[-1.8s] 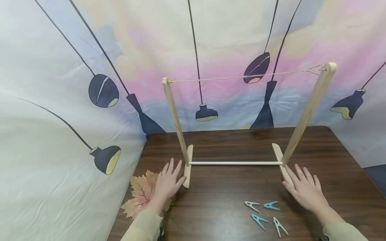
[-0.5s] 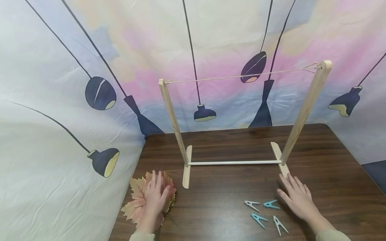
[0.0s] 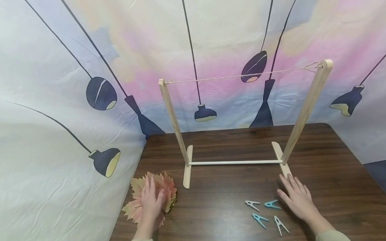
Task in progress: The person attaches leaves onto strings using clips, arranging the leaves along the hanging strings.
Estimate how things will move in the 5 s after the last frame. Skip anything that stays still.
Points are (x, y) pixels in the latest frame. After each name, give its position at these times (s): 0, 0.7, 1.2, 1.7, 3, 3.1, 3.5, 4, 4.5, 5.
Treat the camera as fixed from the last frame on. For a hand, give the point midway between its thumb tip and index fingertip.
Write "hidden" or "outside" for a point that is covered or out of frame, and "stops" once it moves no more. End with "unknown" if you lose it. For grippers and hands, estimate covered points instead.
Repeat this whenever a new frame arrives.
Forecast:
red-orange maple leaf: (141, 199) (142, 199) (144, 198) (147, 195) (150, 191) (150, 191) (149, 192) (147, 187) (142, 184) (142, 178)
left hand: (153, 183) (145, 190) (143, 200) (146, 201) (160, 201) (160, 201) (158, 199) (152, 191) (137, 184) (132, 175)

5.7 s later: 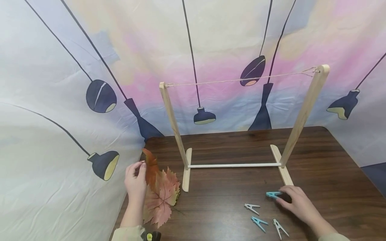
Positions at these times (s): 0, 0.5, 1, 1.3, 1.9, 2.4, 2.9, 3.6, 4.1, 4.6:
red-orange maple leaf: (150, 171) (158, 171) (166, 169) (175, 165) (182, 167) (186, 173) (192, 168) (190, 154) (199, 148) (209, 146)
blue clothespin: (273, 195) (274, 186) (271, 179) (269, 175) (266, 164) (266, 160) (267, 152) (263, 136) (264, 125) (273, 115)
left hand: (139, 164) (144, 158) (149, 154) (156, 151) (168, 144) (175, 142) (182, 139) (185, 135) (195, 128) (210, 128)
right hand: (273, 196) (275, 188) (273, 180) (271, 176) (268, 163) (268, 158) (269, 149) (264, 132) (264, 119) (274, 107)

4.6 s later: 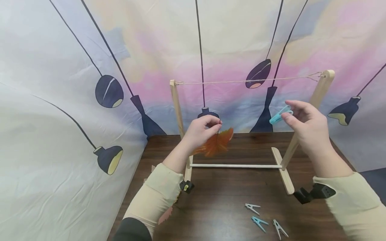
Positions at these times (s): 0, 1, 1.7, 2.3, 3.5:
red-orange maple leaf: (215, 144) (234, 145) (247, 143) (266, 139) (277, 127)
blue clothespin: (279, 116) (301, 102) (308, 85) (316, 76) (309, 62)
left hand: (216, 126) (239, 125) (256, 121) (272, 116) (286, 98)
right hand: (280, 108) (298, 91) (305, 73) (314, 64) (309, 52)

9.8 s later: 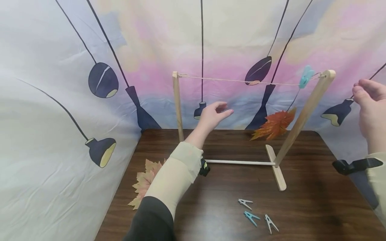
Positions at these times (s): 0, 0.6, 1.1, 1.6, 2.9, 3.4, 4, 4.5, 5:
left hand: (227, 107) (220, 114) (212, 117) (209, 127) (191, 161) (181, 169) (172, 177) (168, 184) (169, 192)
right hand: (355, 83) (348, 107) (340, 122) (318, 138) (284, 167) (273, 174) (267, 180) (265, 184) (261, 189)

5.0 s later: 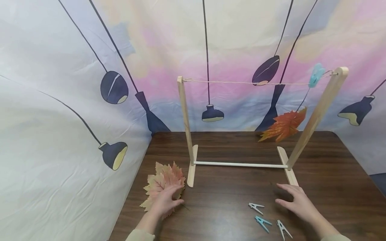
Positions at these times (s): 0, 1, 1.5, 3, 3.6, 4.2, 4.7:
pinkish maple leaf: (164, 187) (164, 187) (166, 186) (170, 186) stops
left hand: (178, 195) (175, 198) (177, 201) (177, 187) (172, 179) (171, 172) (172, 167)
right hand: (272, 193) (266, 202) (264, 203) (262, 209) (262, 213) (259, 210) (259, 211)

